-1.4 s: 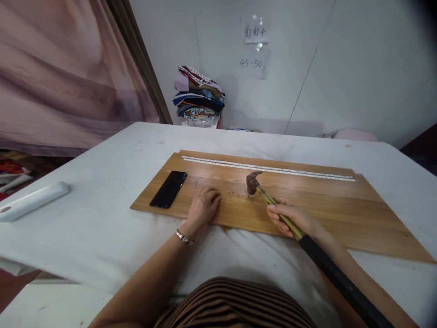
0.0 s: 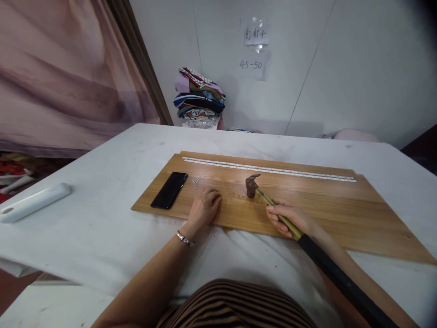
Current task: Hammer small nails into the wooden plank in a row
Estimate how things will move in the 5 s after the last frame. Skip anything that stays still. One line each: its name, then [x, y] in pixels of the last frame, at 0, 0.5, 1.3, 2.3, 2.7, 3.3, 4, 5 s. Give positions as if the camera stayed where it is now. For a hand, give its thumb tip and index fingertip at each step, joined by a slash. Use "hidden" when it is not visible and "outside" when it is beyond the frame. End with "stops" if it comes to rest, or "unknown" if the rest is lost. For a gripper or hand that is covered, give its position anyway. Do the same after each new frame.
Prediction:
claw hammer with yellow and black handle: [296, 232] [295, 232] [277, 207] [209, 229] [206, 226] stops
left hand: [220, 197]/[222, 198] [219, 198]/[221, 198] [294, 161]/[294, 172] [248, 191]/[246, 203] [244, 187]/[243, 199] stops
right hand: [266, 208]/[273, 215] [266, 207]/[273, 215] [289, 188]/[282, 170] [290, 186]/[287, 183] stops

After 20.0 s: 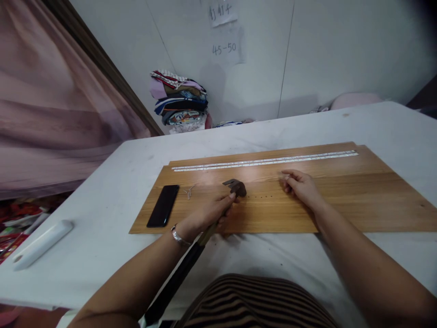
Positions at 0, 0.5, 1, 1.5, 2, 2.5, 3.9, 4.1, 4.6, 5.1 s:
claw hammer with yellow and black handle: [201, 241] [201, 242] [200, 243] [201, 242] [201, 242] [200, 241] [268, 189] [301, 210] [308, 227] [298, 230]
left hand: [234, 194]/[237, 203] [234, 194]/[237, 203] [233, 193]/[237, 202] [232, 192]/[237, 201] [232, 190]/[237, 201] [227, 188]/[234, 199] [244, 130]/[250, 141] [267, 153]/[274, 166] [235, 211]/[237, 215] [224, 213]/[225, 214]
right hand: [284, 178]/[281, 173] [283, 177]/[281, 174] [284, 177]/[281, 174] [284, 177]/[281, 174] [283, 177]/[280, 173] [284, 177]/[280, 174] [276, 190]/[262, 176] [279, 187]/[270, 187] [267, 201]/[271, 205] [262, 207]/[266, 209]

